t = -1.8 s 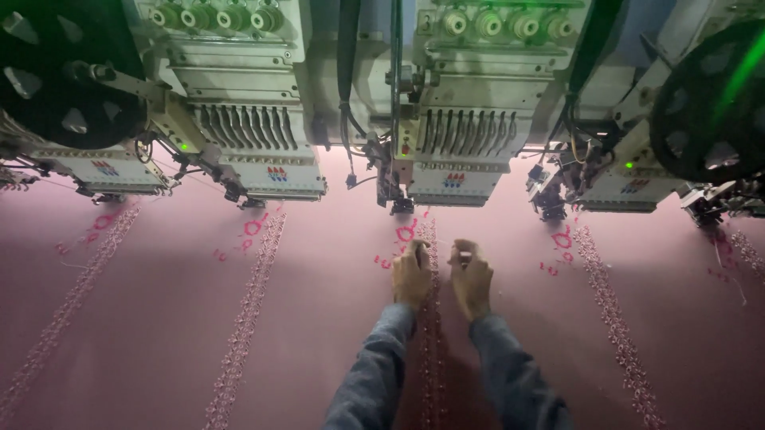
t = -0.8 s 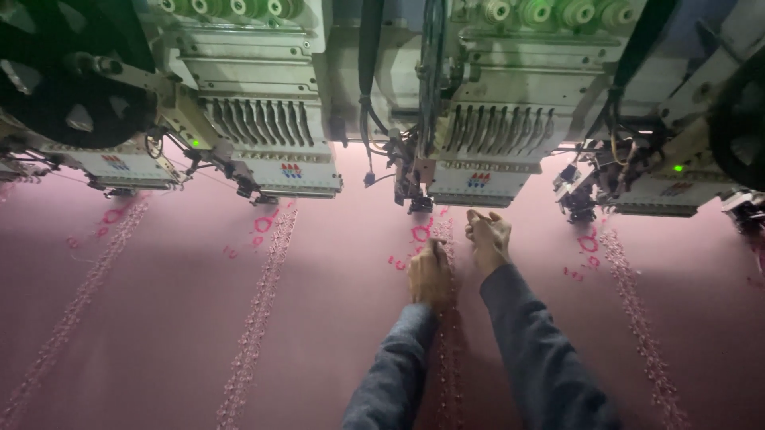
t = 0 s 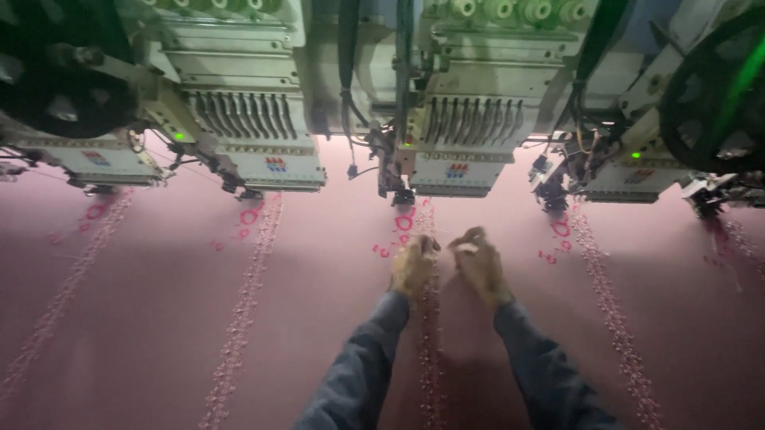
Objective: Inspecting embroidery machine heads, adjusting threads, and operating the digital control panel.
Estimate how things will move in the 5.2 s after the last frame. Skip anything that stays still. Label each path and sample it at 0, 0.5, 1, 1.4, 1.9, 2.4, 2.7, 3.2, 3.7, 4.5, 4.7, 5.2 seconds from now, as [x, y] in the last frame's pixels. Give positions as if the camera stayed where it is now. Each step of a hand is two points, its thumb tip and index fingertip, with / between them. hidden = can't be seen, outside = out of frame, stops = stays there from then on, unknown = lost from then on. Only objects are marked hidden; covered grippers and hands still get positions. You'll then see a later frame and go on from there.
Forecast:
bunch of loose pink thread: [440, 242] [435, 254] [429, 250] [444, 258] [444, 229] [465, 248] [446, 254] [453, 264] [449, 269] [412, 272] [404, 282] [435, 278]
left hand: [432, 243]/[431, 240] [440, 274]/[434, 262] [426, 264]/[426, 260] [447, 234]/[465, 235] [442, 250]/[447, 241] [467, 255]/[465, 264] [444, 251]/[450, 264] [450, 260]/[460, 272] [443, 267]/[456, 279] [405, 261]/[417, 274] [400, 255]/[412, 266] [392, 244]/[407, 246]
right hand: [455, 248]/[461, 237] [445, 197]/[450, 200] [444, 204]/[451, 207] [433, 282]/[445, 275] [460, 217]/[458, 210] [465, 184]/[473, 188] [477, 197]/[473, 203] [448, 186]/[460, 189] [441, 208]/[443, 216] [431, 206]/[423, 208] [409, 285]/[398, 289] [446, 282]/[434, 277]

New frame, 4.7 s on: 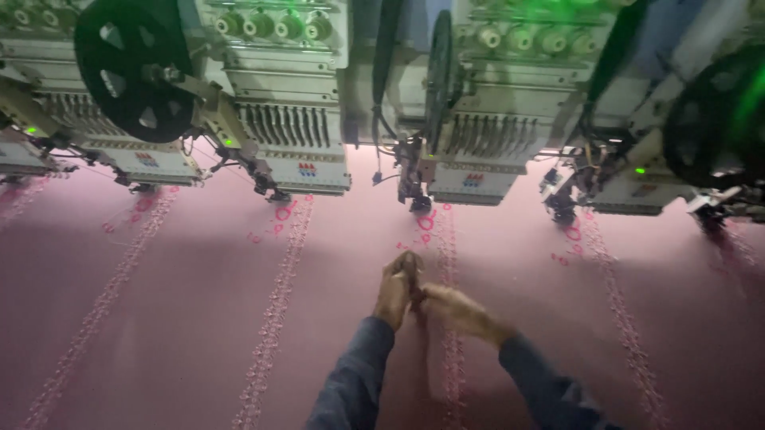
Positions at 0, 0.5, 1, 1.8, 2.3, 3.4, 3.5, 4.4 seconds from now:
bunch of loose pink thread: [416, 282] [446, 279] [435, 290] [445, 287] [455, 285] [460, 297] [460, 304] [461, 343]
left hand: [413, 256]/[425, 267] [405, 246]/[419, 248] [433, 295]/[427, 291] [439, 304]/[439, 291] [449, 291]/[458, 293] [465, 317]/[474, 314] [467, 326]/[479, 323] [456, 333]/[462, 331]
right hand: [420, 286]/[409, 289] [455, 283]/[444, 278] [434, 282]/[468, 268] [442, 273]/[450, 279] [453, 272]/[455, 279] [456, 290]/[453, 288] [459, 290]/[453, 289] [476, 366]/[471, 329]

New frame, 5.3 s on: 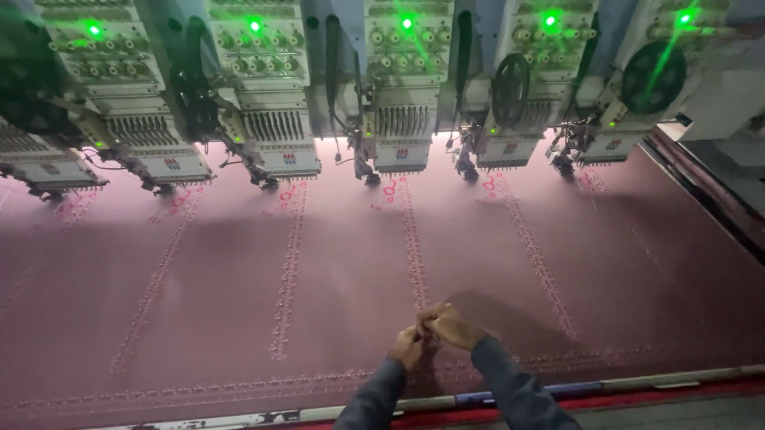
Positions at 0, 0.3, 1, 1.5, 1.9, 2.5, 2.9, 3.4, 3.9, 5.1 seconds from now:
bunch of loose pink thread: [423, 325] [431, 333] [408, 309] [431, 288] [422, 284] [421, 295] [427, 304] [417, 243] [399, 273] [409, 271]
left hand: [434, 337]/[432, 338] [429, 350]/[437, 344] [404, 311]/[405, 303] [440, 290]/[442, 298] [422, 288]/[428, 300] [418, 307]/[427, 305] [427, 312]/[435, 310] [414, 244]/[422, 250] [399, 280]/[395, 270] [400, 269]/[407, 272]
right hand: [433, 330]/[425, 338] [441, 326]/[428, 329] [440, 288]/[439, 288] [421, 258]/[435, 268] [425, 244]/[428, 250] [434, 256]/[434, 256] [455, 273]/[451, 268] [436, 246]/[428, 241] [407, 270]/[412, 270] [423, 288]/[423, 278]

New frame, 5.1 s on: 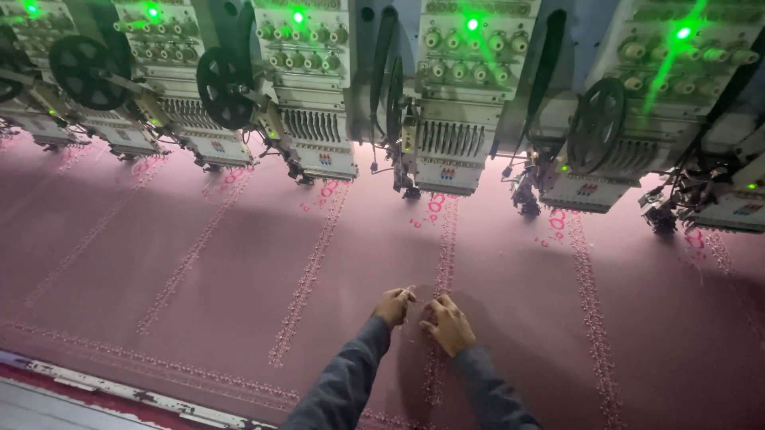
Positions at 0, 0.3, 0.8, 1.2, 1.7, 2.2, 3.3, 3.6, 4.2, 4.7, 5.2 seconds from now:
bunch of loose pink thread: [415, 299] [417, 304] [437, 302] [422, 312] [445, 325] [453, 370] [445, 399] [452, 405] [444, 400] [450, 403] [445, 398]
left hand: [409, 292]/[416, 296] [406, 294]/[412, 295] [435, 309]/[438, 308] [421, 306]/[426, 304] [447, 319]/[449, 320] [443, 385]/[446, 374] [451, 420]/[451, 391] [441, 412]/[446, 411] [429, 392]/[434, 386] [440, 398]/[442, 389] [442, 401]/[440, 395]
right hand: [422, 324]/[425, 312] [432, 314]/[435, 313] [441, 298]/[442, 298] [431, 326]/[419, 311] [448, 329]/[447, 326] [468, 373]/[466, 376] [463, 418]/[465, 417] [465, 405]/[465, 402] [464, 419]/[462, 411] [465, 420]/[466, 404] [451, 401]/[453, 401]

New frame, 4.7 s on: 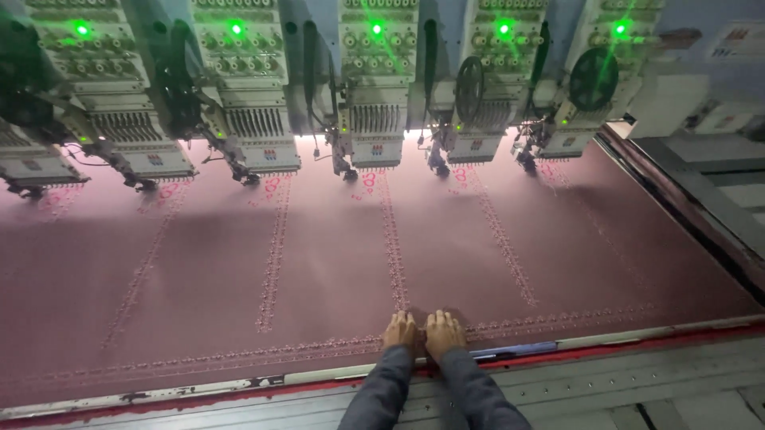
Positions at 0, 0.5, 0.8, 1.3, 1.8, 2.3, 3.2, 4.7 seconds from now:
bunch of loose pink thread: [420, 325] [415, 320] [419, 325] [425, 340] [422, 350] [429, 345] [432, 346] [436, 236]
left hand: [411, 324]/[410, 318] [414, 324]/[411, 321] [418, 330]/[415, 320] [429, 337]/[425, 344] [417, 355]/[420, 356] [427, 353]/[426, 353] [435, 356]/[435, 359] [431, 238]/[438, 245]
right hand: [434, 330]/[432, 321] [420, 319]/[422, 320] [430, 338]/[424, 337] [446, 339]/[443, 318] [446, 330]/[447, 327] [448, 344]/[449, 333] [440, 336]/[433, 336] [444, 232]/[436, 216]

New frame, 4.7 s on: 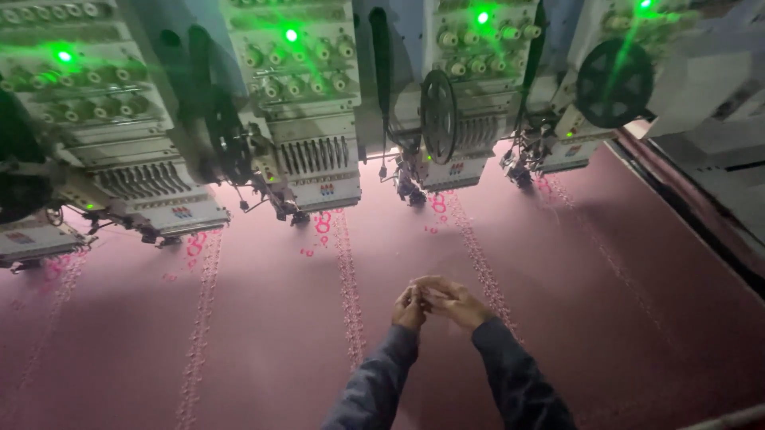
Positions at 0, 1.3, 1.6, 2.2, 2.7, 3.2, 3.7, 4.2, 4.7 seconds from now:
bunch of loose pink thread: [420, 293] [438, 234] [436, 234] [459, 242] [446, 223] [444, 229] [402, 247] [429, 291] [582, 322]
left hand: [414, 286]/[423, 295] [432, 229]/[440, 235] [429, 229]/[436, 236] [443, 221]/[448, 221] [443, 235]/[448, 233] [442, 239]/[450, 234] [393, 237]/[396, 221] [424, 290]/[432, 296] [563, 315]/[572, 310]
right hand: [428, 300]/[417, 277] [441, 192]/[449, 190] [442, 198]/[451, 195] [452, 240]/[457, 230] [439, 211]/[437, 216] [442, 187]/[449, 192] [404, 245]/[399, 256] [437, 276]/[442, 285] [595, 315]/[575, 320]

